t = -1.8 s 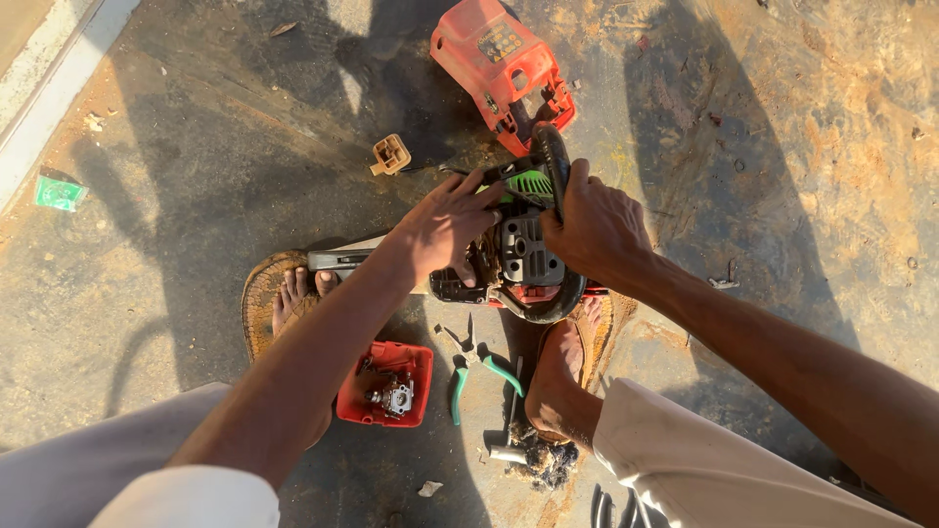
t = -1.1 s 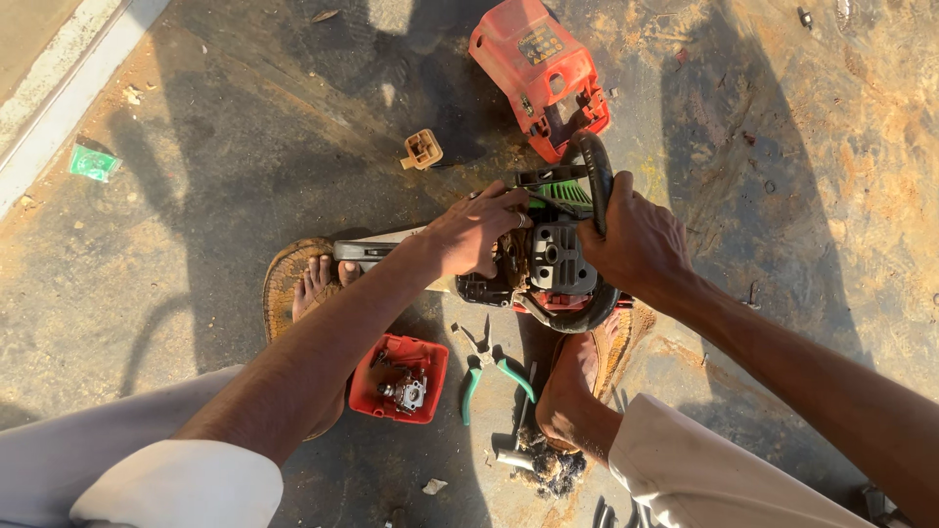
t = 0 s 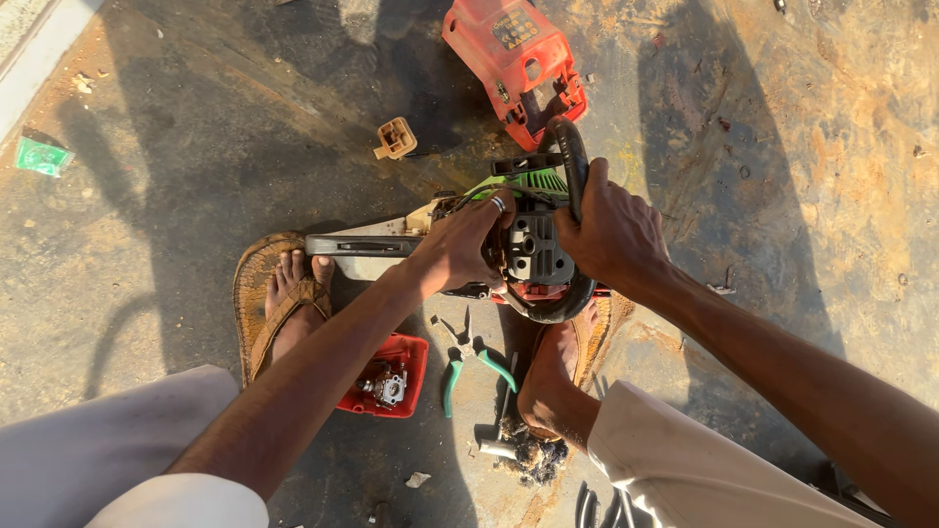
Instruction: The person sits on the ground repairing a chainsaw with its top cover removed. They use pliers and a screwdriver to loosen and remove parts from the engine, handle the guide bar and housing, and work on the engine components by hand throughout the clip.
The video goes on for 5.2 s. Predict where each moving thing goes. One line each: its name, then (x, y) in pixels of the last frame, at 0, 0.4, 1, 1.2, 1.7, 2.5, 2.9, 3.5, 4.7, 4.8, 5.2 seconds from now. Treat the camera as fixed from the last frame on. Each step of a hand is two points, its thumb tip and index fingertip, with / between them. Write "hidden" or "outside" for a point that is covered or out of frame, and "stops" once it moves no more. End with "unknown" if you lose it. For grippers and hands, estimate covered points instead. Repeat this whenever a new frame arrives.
left hand: (496, 286)/(497, 226) (501, 298)/(508, 230) (499, 292)/(510, 230) (501, 281)/(517, 231) (500, 284)/(503, 209) (500, 293)/(490, 217) (495, 288)/(485, 229) (497, 294)/(486, 208) (518, 290)/(510, 213) (517, 285)/(508, 212) (522, 284)/(510, 205)
right hand: (560, 209)/(586, 195) (558, 209)/(586, 194) (556, 212)/(583, 188) (556, 210)/(583, 190) (555, 211)/(581, 191) (555, 212)/(583, 187) (552, 215)/(577, 185) (552, 216)/(584, 185) (569, 215)/(604, 189) (570, 213)/(607, 188) (582, 216)/(613, 194)

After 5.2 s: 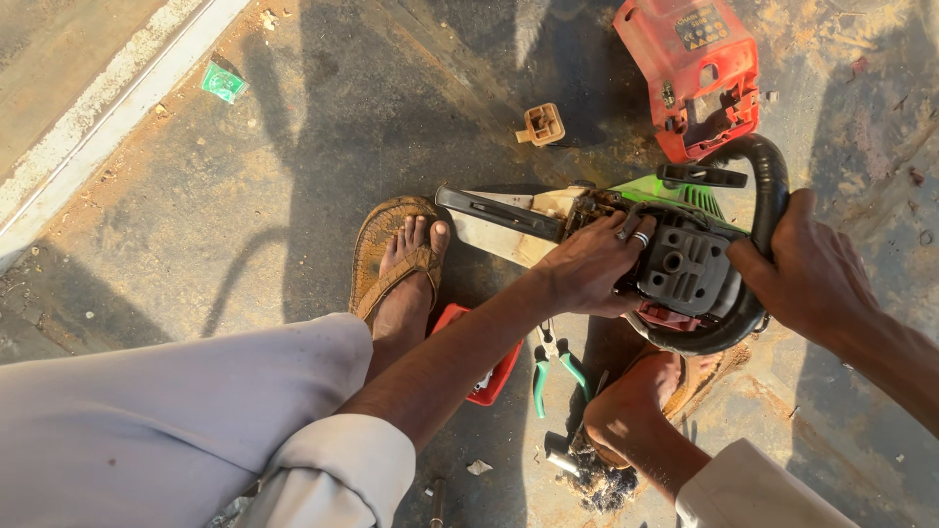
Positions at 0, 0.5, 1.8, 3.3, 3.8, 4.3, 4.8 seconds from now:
green and white chainsaw with black handle: (651, 252) (670, 265) (703, 281) (693, 288) (689, 287) (689, 288) (697, 289)
left hand: (639, 306)/(649, 219) (654, 318)/(659, 227) (632, 299)/(698, 251) (646, 284)/(635, 282) (634, 286)/(633, 282) (612, 251)/(607, 248) (656, 328)/(690, 272)
right hand: (735, 249)/(780, 233) (752, 253)/(803, 235) (772, 258)/(803, 243) (762, 254)/(782, 228) (758, 257)/(780, 220) (760, 258)/(779, 230) (761, 257)/(779, 231)

